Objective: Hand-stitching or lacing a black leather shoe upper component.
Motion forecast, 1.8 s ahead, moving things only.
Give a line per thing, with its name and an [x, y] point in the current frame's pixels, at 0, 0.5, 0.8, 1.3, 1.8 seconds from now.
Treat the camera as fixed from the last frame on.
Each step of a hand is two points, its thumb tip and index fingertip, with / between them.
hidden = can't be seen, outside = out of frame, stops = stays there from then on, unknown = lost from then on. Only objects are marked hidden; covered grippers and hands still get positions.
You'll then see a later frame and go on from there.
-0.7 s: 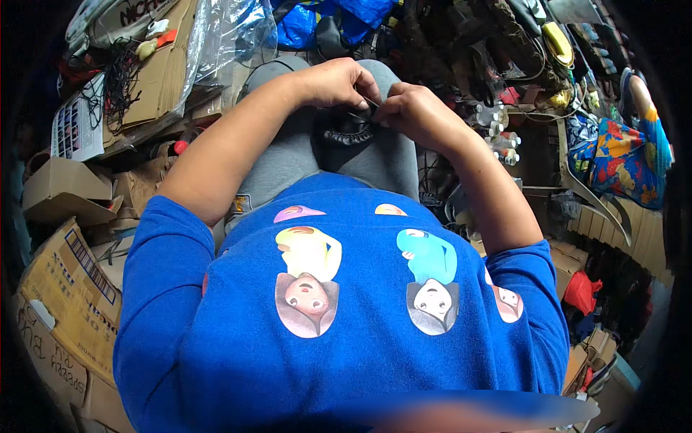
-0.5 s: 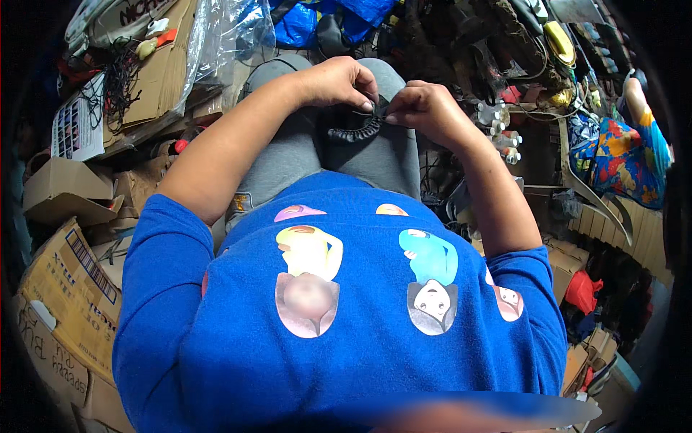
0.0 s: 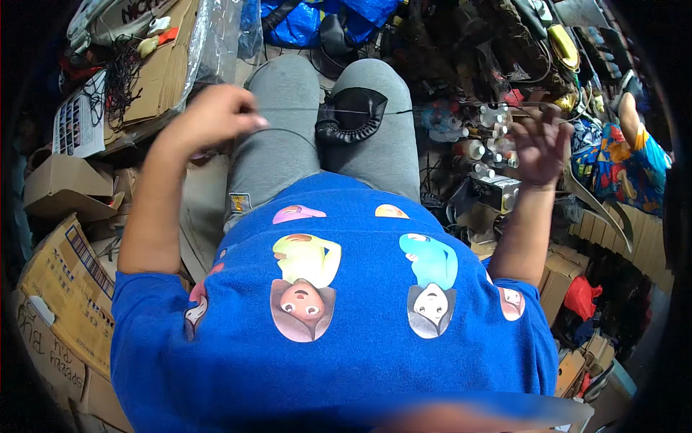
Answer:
left hand: [264, 122]/[257, 117] [250, 27]/[242, 60] [234, 45]/[250, 53] [337, 147]/[346, 129] [376, 112]/[377, 98]
right hand: [555, 119]/[533, 105] [456, 165]/[461, 171] [487, 123]/[482, 114] [374, 113]/[381, 115] [383, 125]/[392, 133]

